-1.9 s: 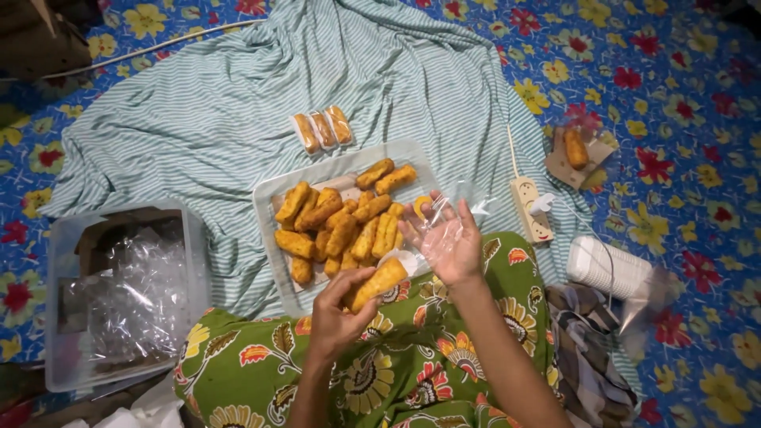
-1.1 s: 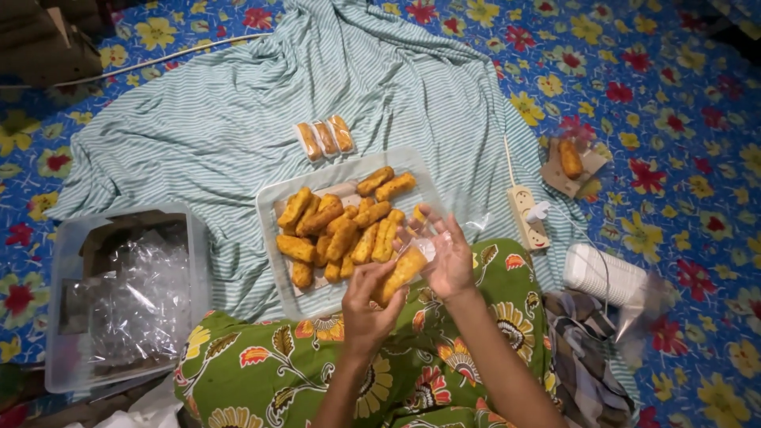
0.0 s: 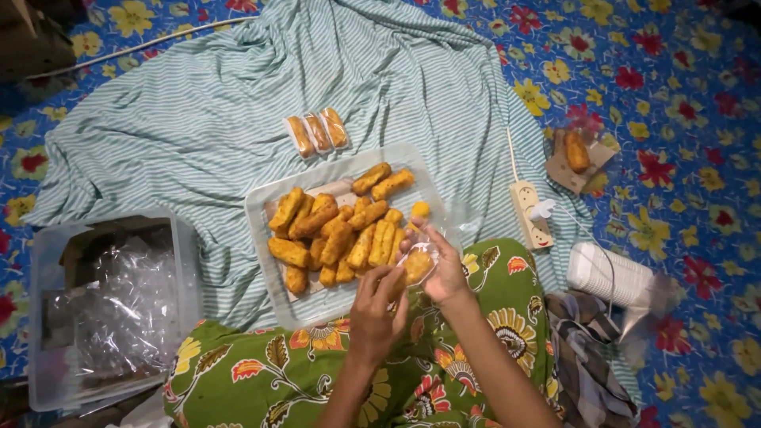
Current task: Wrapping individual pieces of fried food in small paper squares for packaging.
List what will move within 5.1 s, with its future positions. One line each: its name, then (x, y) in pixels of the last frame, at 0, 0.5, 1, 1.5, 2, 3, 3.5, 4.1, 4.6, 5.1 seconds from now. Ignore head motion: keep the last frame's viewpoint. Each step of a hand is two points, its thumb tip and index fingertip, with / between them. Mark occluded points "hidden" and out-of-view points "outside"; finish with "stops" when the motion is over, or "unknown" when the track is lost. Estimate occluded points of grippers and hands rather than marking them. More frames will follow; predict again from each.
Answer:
breaded fried stick on white paper liner: (414, 269) (417, 257) (415, 266) (416, 273) (407, 268) (403, 252) (403, 255) (401, 260) stops
small clear plastic bag: (432, 245) (434, 239) (435, 239) (434, 241) (420, 242) (412, 243) (412, 245) (408, 251) (404, 260) (401, 265)
left hand: (404, 292)/(399, 267) (410, 280)/(404, 259) (414, 289)/(402, 256) (402, 304)/(401, 281) (397, 297)/(391, 280) (388, 280)/(380, 271) (393, 286)/(375, 253) (392, 291)/(381, 265) (392, 293)/(382, 273) (393, 294)/(382, 277)
right hand: (429, 229)/(415, 218) (435, 231)/(422, 219) (426, 237)/(423, 220) (427, 240)/(419, 221) (408, 246)/(401, 229) (397, 255)/(389, 233) (395, 254)/(392, 245) (410, 237)/(395, 228) (423, 228)/(401, 219) (421, 232)/(398, 224)

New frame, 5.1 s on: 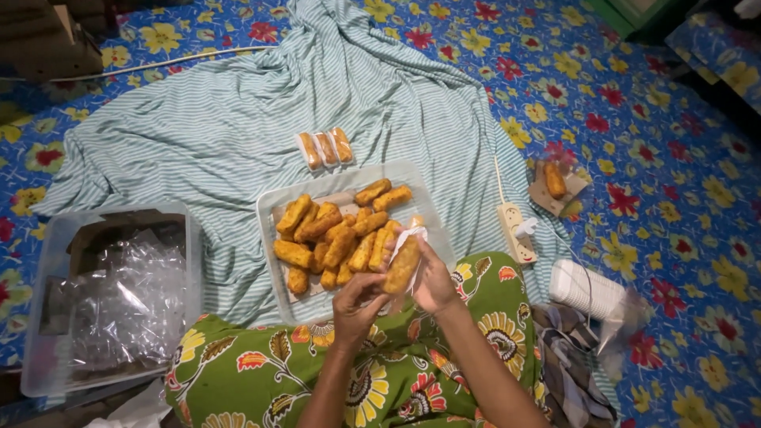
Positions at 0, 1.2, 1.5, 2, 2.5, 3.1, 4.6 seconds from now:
breaded fried stick on white paper liner: (402, 266) (401, 257) (402, 258) (404, 260) (420, 252) (423, 259) (407, 295)
small clear plastic bag: (402, 266) (399, 265) (398, 267) (399, 268) (411, 266) (418, 276) (413, 307)
left hand: (393, 293)/(384, 276) (384, 284)/(374, 275) (388, 283)/(377, 274) (391, 286)/(380, 276) (399, 294)/(385, 276) (368, 268)/(360, 257) (371, 265)/(378, 263)
right hand: (422, 236)/(400, 228) (401, 247)/(389, 240) (403, 246)/(390, 239) (405, 246)/(396, 241) (425, 238)/(415, 235) (428, 245)/(413, 244) (410, 273)/(393, 291)

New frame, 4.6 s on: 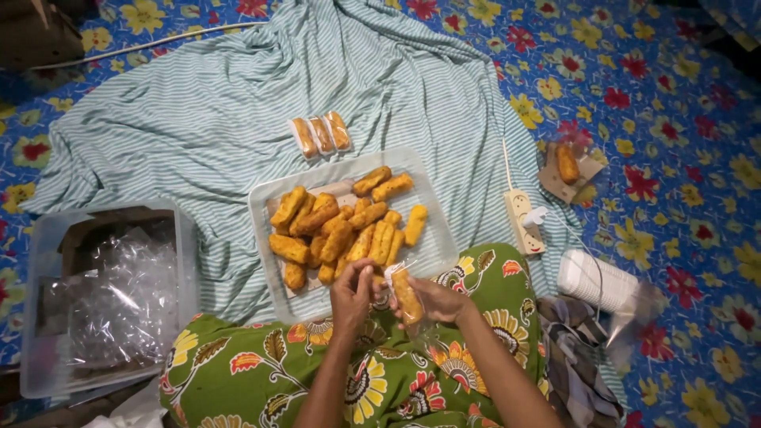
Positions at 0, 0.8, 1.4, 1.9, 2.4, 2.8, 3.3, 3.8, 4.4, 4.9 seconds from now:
breaded fried stick on white paper liner: (405, 296) (405, 302) (404, 309) (406, 316) (405, 313) (399, 303) (390, 298) (387, 299) (381, 296) (379, 294)
small clear plastic bag: (411, 308) (412, 312) (412, 319) (416, 323) (416, 320) (408, 308) (400, 301) (398, 301) (393, 299) (391, 296)
left hand: (367, 267)/(373, 264) (378, 271)/(379, 268) (385, 276)/(381, 268) (393, 287)/(392, 282) (393, 286)/(393, 290) (377, 277)/(380, 284) (367, 274)/(371, 282) (365, 272)/(370, 281) (355, 268)/(361, 280) (350, 266)/(356, 276)
right hand: (408, 273)/(391, 291) (406, 279)/(390, 293) (401, 292)/(387, 302) (394, 307)/(388, 313) (390, 312)/(386, 313) (402, 305)/(389, 285) (411, 297)/(399, 282) (411, 299)/(403, 285) (405, 293)/(401, 282) (406, 290)/(403, 279)

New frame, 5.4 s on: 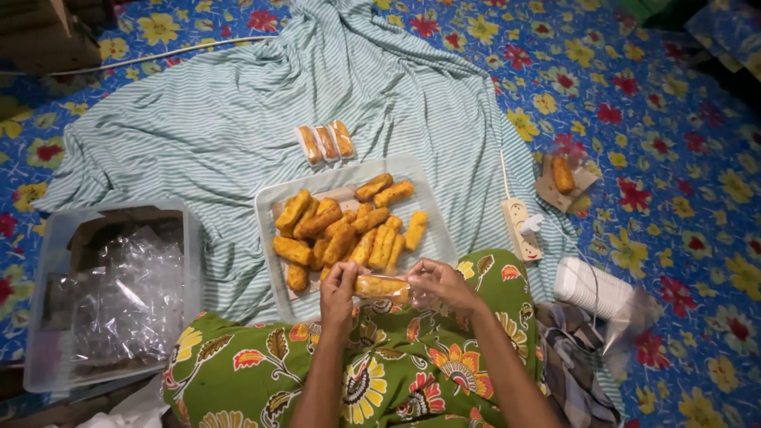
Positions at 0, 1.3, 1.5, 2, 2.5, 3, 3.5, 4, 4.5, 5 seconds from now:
breaded fried stick on white paper liner: (383, 288) (384, 283) (383, 283) (384, 289) (387, 300) (389, 301) stops
small clear plastic bag: (394, 290) (392, 283) (392, 283) (392, 290) (396, 304) (399, 305) stops
left hand: (353, 261)/(360, 272) (359, 262)/(360, 267) (358, 261)/(359, 268) (358, 261)/(361, 270) (363, 267)/(367, 277) (371, 269)/(376, 276) (371, 266)/(373, 274) (368, 264)/(370, 273) (366, 267)/(363, 276) (369, 274)/(358, 277)
right hand: (410, 279)/(409, 276) (409, 266)/(415, 270) (407, 267)/(413, 273) (407, 279)/(403, 275) (400, 298)/(399, 292) (399, 296)/(402, 294) (401, 294)/(405, 299) stops

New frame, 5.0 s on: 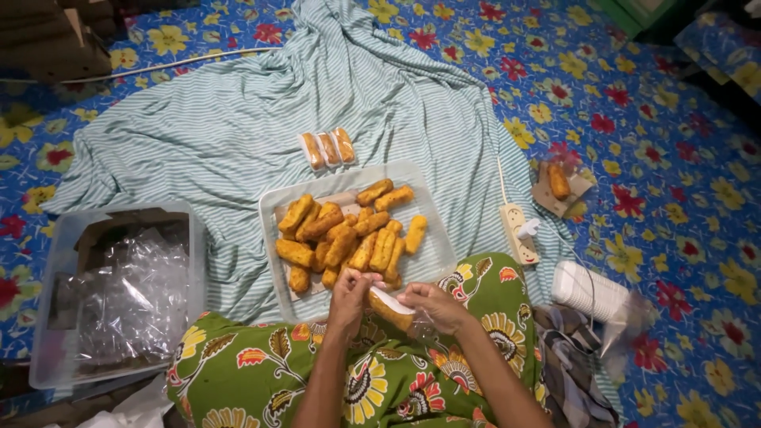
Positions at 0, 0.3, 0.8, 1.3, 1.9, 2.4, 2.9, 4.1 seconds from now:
left hand: (370, 276)/(359, 279) (367, 278)/(358, 274) (364, 285)/(361, 270) (363, 266)/(367, 265) (390, 279)/(382, 269) (374, 281)/(376, 265) (369, 278)/(373, 263) (357, 277)/(362, 262)

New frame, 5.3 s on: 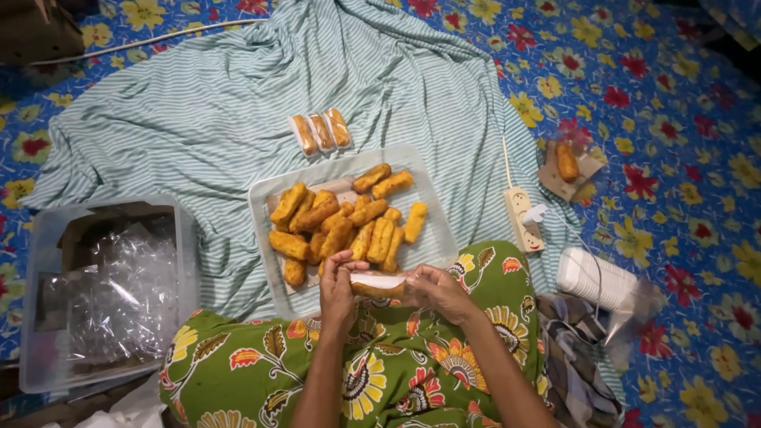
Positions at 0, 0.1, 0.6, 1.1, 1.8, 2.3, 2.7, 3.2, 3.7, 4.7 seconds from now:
left hand: (346, 269)/(350, 252) (346, 269)/(349, 252) (345, 271)/(349, 252) (347, 270)/(349, 254) (354, 272)/(361, 274) (370, 267)/(367, 268) (372, 268)/(367, 266) (366, 268)/(362, 263) (361, 270)/(359, 262) (368, 272)/(367, 262)
right hand: (407, 278)/(413, 283) (407, 279)/(412, 283) (411, 275)/(414, 281) (414, 278)/(419, 284) (416, 279)/(425, 284) (420, 276)/(429, 281) (419, 275)/(427, 281) (423, 268)/(425, 276) (421, 277)/(425, 272) (368, 300)/(379, 250)

